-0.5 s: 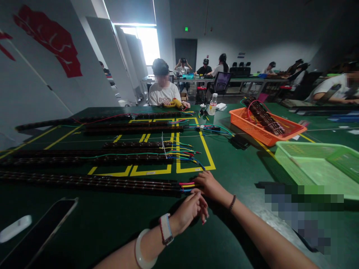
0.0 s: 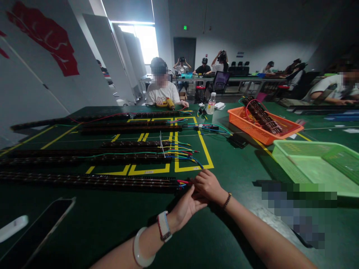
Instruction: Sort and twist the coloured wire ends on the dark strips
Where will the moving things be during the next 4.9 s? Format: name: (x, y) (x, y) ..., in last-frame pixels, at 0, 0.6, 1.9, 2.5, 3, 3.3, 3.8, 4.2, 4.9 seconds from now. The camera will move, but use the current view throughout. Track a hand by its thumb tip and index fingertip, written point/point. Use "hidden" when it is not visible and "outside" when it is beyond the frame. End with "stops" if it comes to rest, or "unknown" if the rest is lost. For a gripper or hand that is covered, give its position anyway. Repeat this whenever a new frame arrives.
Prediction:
left hand: (195, 186)/(205, 189) (189, 182)/(198, 182) (188, 181)/(202, 189) (189, 181)/(203, 189) (190, 183)/(200, 191) (191, 184)/(199, 192) (191, 184)/(199, 192) (197, 188)/(202, 197) (201, 192)/(203, 199)
right hand: (192, 185)/(191, 184) (192, 191)/(187, 186) (194, 177)/(200, 183) (201, 182)/(208, 187) (198, 180)/(200, 182) (197, 177)/(200, 179) (198, 196)/(206, 194) (197, 186)/(205, 182) (190, 189)/(189, 177)

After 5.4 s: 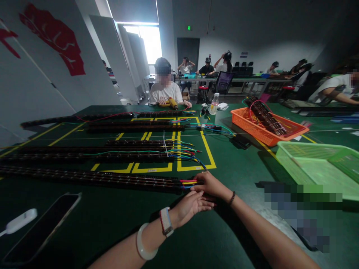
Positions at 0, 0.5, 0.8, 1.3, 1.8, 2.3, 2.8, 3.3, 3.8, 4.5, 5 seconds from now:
left hand: (204, 192)/(206, 194) (194, 181)/(202, 182) (190, 179)/(193, 178) (191, 178)/(196, 178) (190, 177)/(200, 180) (190, 177)/(202, 180) (190, 177)/(200, 182) (190, 178)/(200, 179) (191, 178)/(200, 183) (190, 179)/(201, 187) (198, 182)/(203, 189)
right hand: (192, 189)/(195, 186) (194, 179)/(192, 178) (193, 184)/(190, 181) (193, 187)/(188, 180) (198, 186)/(196, 178) (198, 181)/(201, 182) (194, 166)/(199, 172) (202, 176)/(206, 178) (199, 176)/(202, 179) (202, 183)/(208, 184) (200, 182)/(207, 180)

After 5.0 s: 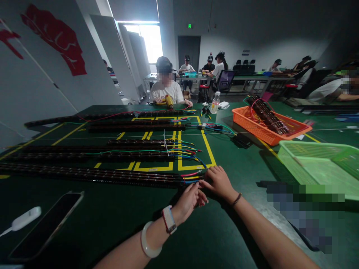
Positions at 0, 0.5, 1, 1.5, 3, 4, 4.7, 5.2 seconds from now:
left hand: (198, 182)/(204, 189) (203, 187)/(205, 196) (204, 187)/(207, 199) (197, 182)/(201, 182) (190, 177)/(202, 182) (191, 177)/(201, 180) (190, 178)/(202, 187) (190, 178)/(201, 184)
right hand: (200, 181)/(207, 180) (203, 173)/(202, 167) (192, 183)/(193, 179) (194, 180)/(196, 183) (202, 182)/(205, 184) (204, 182)/(209, 184) (200, 174)/(203, 177) (201, 189)/(207, 187)

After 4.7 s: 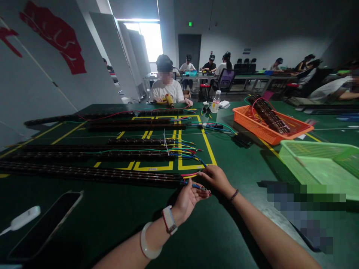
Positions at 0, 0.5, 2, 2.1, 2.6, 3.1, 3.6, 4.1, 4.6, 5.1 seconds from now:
left hand: (191, 178)/(202, 187) (190, 178)/(201, 184) (204, 187)/(209, 201) (204, 187)/(209, 201) (198, 180)/(212, 195) (195, 180)/(199, 182) (194, 180)/(198, 180) (192, 177)/(203, 182) (192, 177)/(203, 183) (192, 177)/(206, 183)
right hand: (200, 174)/(203, 176) (201, 189)/(207, 187) (194, 182)/(192, 172) (192, 186)/(191, 175) (192, 180)/(195, 182) (194, 184)/(194, 186) (194, 188)/(191, 185) (203, 182)/(201, 179) (203, 184)/(204, 185) (199, 177)/(203, 183)

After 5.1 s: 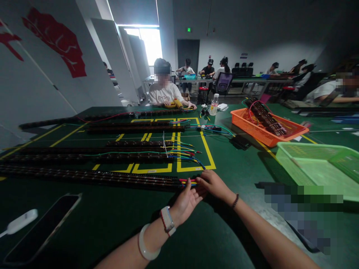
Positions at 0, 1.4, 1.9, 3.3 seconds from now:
long dark strip bundle with coloured wires: (96, 178) (95, 178) (94, 179) (84, 179)
left hand: (191, 178)/(204, 184) (191, 179)/(202, 185) (192, 181)/(199, 191) (217, 212)/(210, 218)
right hand: (197, 178)/(202, 184) (201, 181)/(206, 185) (199, 180)/(204, 181) (194, 184)/(194, 174)

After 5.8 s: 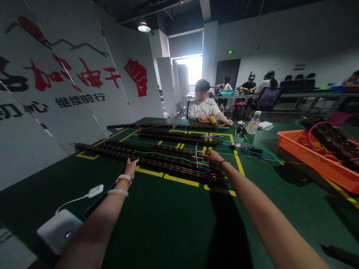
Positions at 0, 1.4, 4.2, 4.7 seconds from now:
long dark strip bundle with coloured wires: (140, 162) (146, 153) stops
short dark strip bundle with coloured wires: (181, 152) (177, 137) (166, 182) (166, 182)
left hand: (139, 159)/(130, 156) (165, 141)/(178, 144) unknown
right hand: (202, 156)/(205, 153) (187, 132)/(193, 131) (212, 200)/(210, 202) (210, 203)/(209, 206)

